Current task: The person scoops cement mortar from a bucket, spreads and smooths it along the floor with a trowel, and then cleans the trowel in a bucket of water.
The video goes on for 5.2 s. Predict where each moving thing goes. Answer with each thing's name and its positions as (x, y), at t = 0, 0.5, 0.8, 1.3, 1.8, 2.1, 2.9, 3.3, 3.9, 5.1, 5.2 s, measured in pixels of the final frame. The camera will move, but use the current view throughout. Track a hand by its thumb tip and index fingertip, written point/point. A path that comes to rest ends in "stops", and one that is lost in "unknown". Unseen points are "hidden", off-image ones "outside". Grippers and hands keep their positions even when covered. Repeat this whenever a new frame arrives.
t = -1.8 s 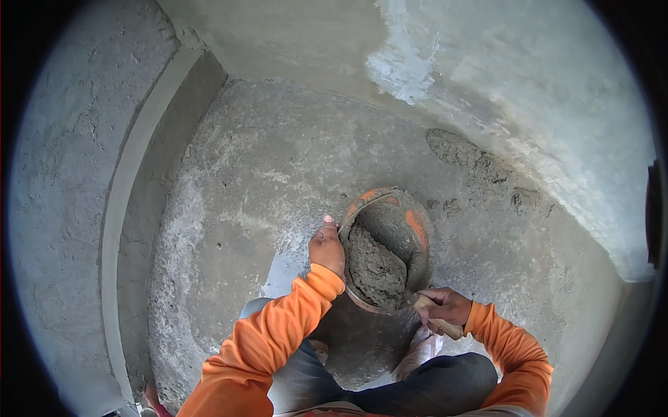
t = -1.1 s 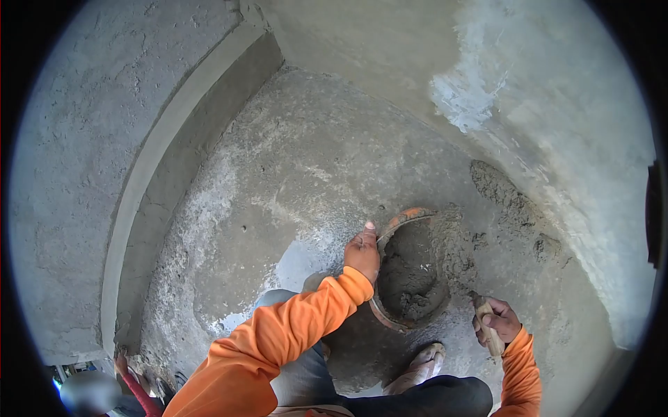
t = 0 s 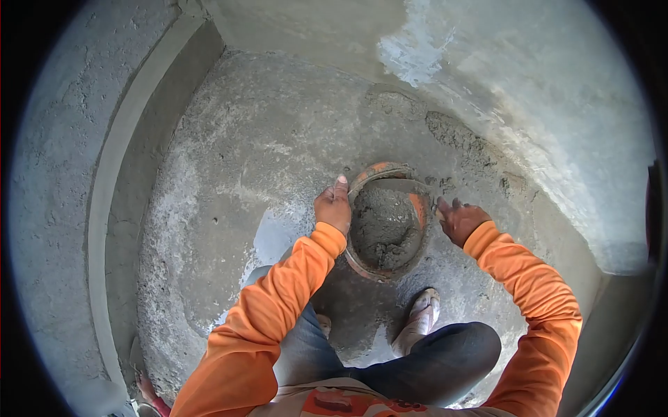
orange mortar bucket: (386, 222) (343, 220) (332, 214) (233, 170) (235, 166) (235, 164) (232, 163) (230, 168) (228, 162) (249, 171) (250, 176)
wooden-handled trowel: (426, 195) (355, 255) (356, 259) (354, 138) (338, 94) (261, 135) (258, 190) (301, 80) (257, 126) (274, 186) (268, 194)
left hand: (339, 177)/(349, 198) (307, 177)/(314, 198) (283, 176)/(297, 193) (174, 184)/(193, 181) (180, 174)/(198, 174) (191, 158)/(207, 164) (184, 161)/(199, 168) (170, 176)/(187, 179) (177, 164)/(192, 172) (208, 161)/(199, 178) (205, 164)/(197, 181)
right hand: (448, 221)/(446, 204) (358, 271)/(363, 269) (364, 275)/(365, 273) (368, 151)/(365, 150) (350, 120)/(346, 99) (288, 142)/(278, 133) (280, 198)/(275, 201) (313, 96)/(314, 86) (287, 132)/(276, 122) (299, 201)/(296, 195) (291, 212)/(286, 203)

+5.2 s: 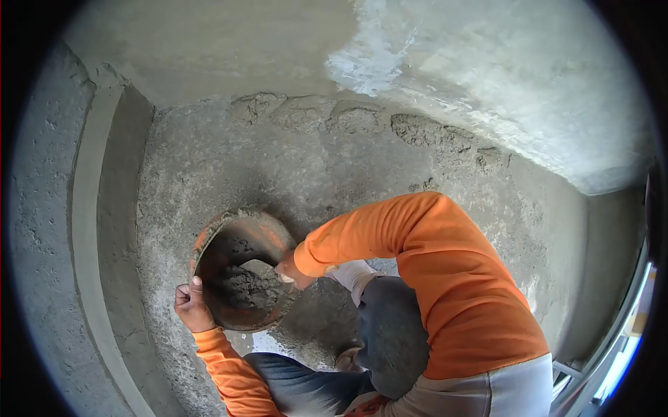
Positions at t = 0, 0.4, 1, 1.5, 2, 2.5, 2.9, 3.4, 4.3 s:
orange mortar bucket: (246, 270) (242, 258) (250, 253) (372, 205) (422, 199) (436, 200) (444, 202) (423, 200) (299, 253)
wooden-handled trowel: (267, 272) (276, 289) (488, 208) (524, 174) (530, 183) (494, 174) (511, 174) (527, 183) (528, 182)
left hand: (195, 277)/(195, 297) (173, 269)/(181, 269) (186, 253)/(190, 262) (348, 189)/(320, 205) (414, 177)/(387, 181) (427, 177)/(413, 182) (443, 178)/(423, 182) (421, 179)/(395, 185) (271, 260)/(250, 268)
right hand: (299, 283)/(289, 274) (296, 307)/(288, 302) (494, 227)/(490, 226) (515, 185)/(518, 186) (532, 184)/(526, 192) (500, 174)/(492, 185) (514, 177)/(512, 189) (529, 184)/(523, 195) (529, 184)/(525, 194)

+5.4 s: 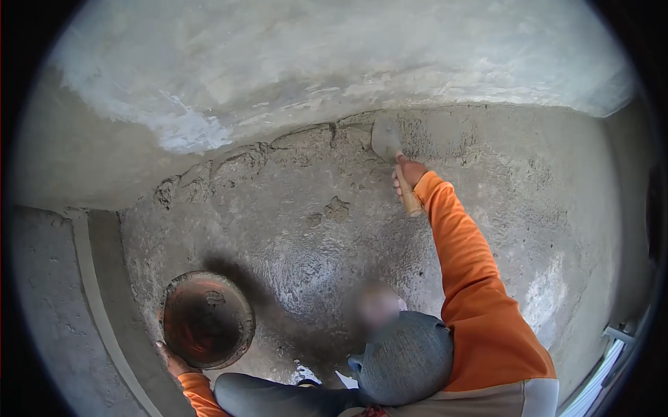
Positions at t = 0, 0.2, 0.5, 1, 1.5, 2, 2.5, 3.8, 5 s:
orange mortar bucket: (207, 319) (208, 317) (207, 318) (194, 314) (165, 308) (159, 318) (158, 319) (142, 324) (136, 333)
wooden-handled trowel: (395, 156) (342, 172) (418, 146) (411, 156) (392, 153) (267, 196) (331, 181) (280, 181) (173, 222)
left hand: (157, 343)/(170, 338) (155, 337)/(171, 336) (155, 339)/(171, 338) (149, 340)/(163, 337) (120, 327)/(134, 329) (121, 332)/(134, 332) (121, 336)/(133, 331) (119, 337)/(128, 334) (123, 338)/(131, 343)
right hand: (398, 154)/(395, 177) (347, 173)/(351, 193) (418, 150)/(433, 163) (418, 161)/(421, 182) (396, 152)/(395, 175) (270, 189)/(276, 212) (333, 178)/(335, 202) (281, 183)/(288, 202) (170, 221)/(178, 230)

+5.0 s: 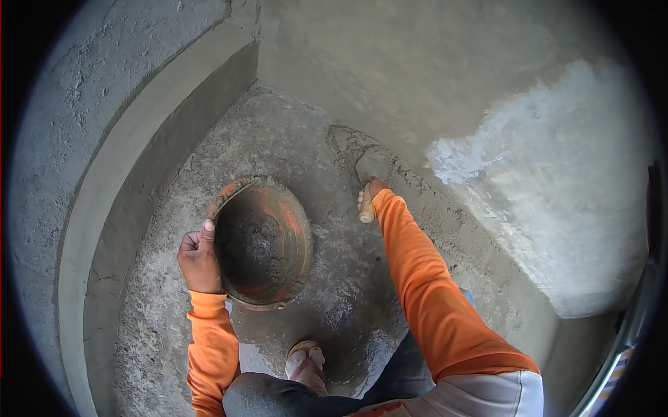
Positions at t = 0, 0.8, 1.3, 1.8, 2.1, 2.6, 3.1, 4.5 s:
orange mortar bucket: (258, 243) (264, 242) (278, 241) (275, 242) (284, 241) (268, 244) (284, 241) (329, 260)
wooden-handled trowel: (371, 179) (381, 195) (361, 160) (409, 207) (351, 157) (398, 198) (400, 191) (489, 261)
left hand: (206, 223)/(208, 242) (215, 226)/(214, 245) (226, 224)/(225, 242) (223, 223)/(221, 244) (238, 224)/(233, 243) (219, 229)/(215, 249) (232, 222)/(230, 240) (305, 232)/(293, 246)
right hand: (373, 177)/(363, 188) (379, 191)/(376, 208) (356, 174)/(362, 177) (408, 208)/(407, 224) (349, 161)/(357, 166) (392, 193)/(396, 195) (402, 195)/(409, 203) (488, 264)/(485, 274)

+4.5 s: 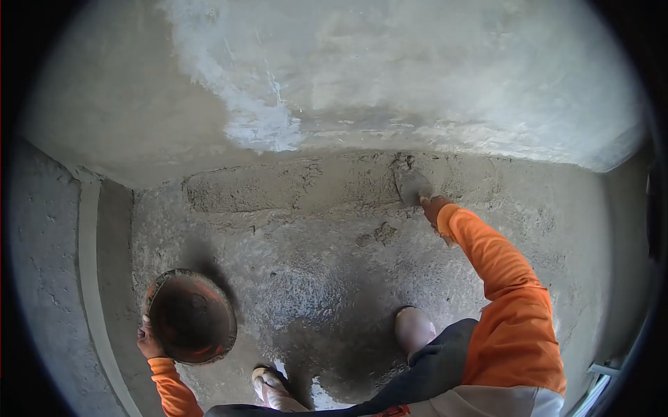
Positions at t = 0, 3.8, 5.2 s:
orange mortar bucket: (190, 316) hidden (301, 303)
wooden-handled trowel: (420, 196) (514, 188) (473, 191)
right hand: (417, 203)/(427, 216) (518, 191)/(511, 202) (481, 192)/(481, 204)

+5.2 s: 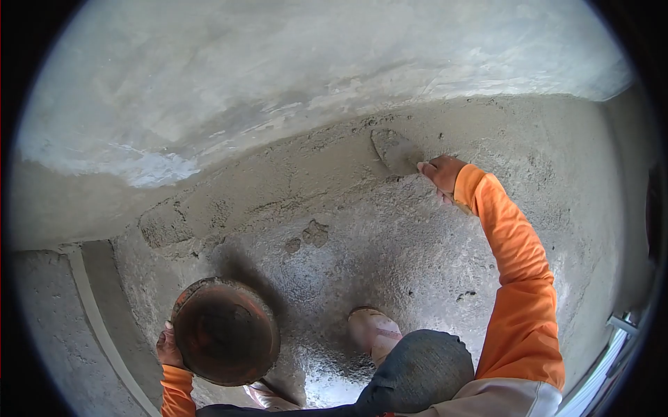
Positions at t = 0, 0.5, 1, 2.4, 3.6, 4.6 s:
orange mortar bucket: (225, 332) (224, 332) (221, 332) (160, 355) stops
wooden-handled trowel: (411, 164) (396, 162) (457, 153) (157, 246) (148, 276) (204, 262)
left hand: (166, 324)/(180, 320) (166, 323)/(178, 324) (160, 326)/(176, 322) (140, 368)/(148, 365) stops
right hand: (421, 164)/(428, 177) (406, 170)/(412, 178) (463, 170)/(465, 174) (151, 249)/(160, 250) (148, 286)/(158, 277) (205, 276)/(220, 267)

